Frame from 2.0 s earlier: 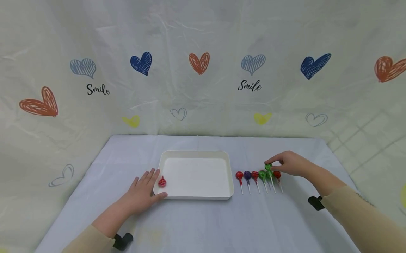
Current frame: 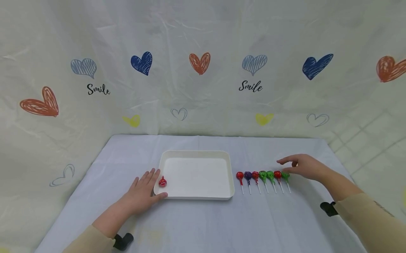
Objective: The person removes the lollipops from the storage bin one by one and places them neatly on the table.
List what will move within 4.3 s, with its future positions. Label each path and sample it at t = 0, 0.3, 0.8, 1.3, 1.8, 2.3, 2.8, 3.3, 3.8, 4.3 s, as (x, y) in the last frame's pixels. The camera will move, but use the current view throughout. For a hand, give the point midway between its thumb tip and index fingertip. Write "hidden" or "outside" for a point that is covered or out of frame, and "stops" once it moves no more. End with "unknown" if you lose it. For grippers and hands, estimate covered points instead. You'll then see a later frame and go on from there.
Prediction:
red lollipop: (163, 181) (163, 181) (163, 181) (163, 181) (163, 181) (163, 181) (163, 181) (167, 182) (185, 176) (196, 173)
right hand: (285, 168) (277, 167) (256, 162) (231, 159) (205, 163) (183, 174) (172, 184) (174, 185) (189, 179) (200, 176)

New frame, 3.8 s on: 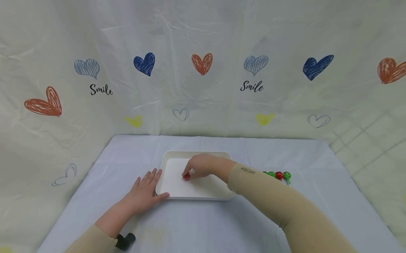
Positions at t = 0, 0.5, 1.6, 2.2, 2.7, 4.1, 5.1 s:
red lollipop: (187, 176) (197, 173) (201, 174) (207, 176) (207, 174) (210, 171) (241, 164)
right hand: (191, 179) (201, 176) (203, 177) (206, 175) (210, 175) (214, 171) (245, 163)

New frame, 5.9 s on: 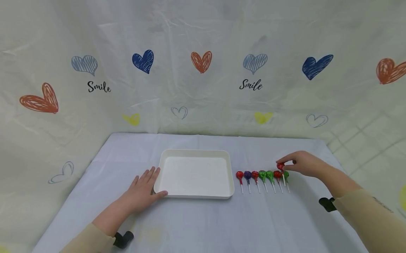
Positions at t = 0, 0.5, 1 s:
red lollipop: (281, 168) (295, 174) (292, 176)
right hand: (285, 168) (299, 174) (296, 176)

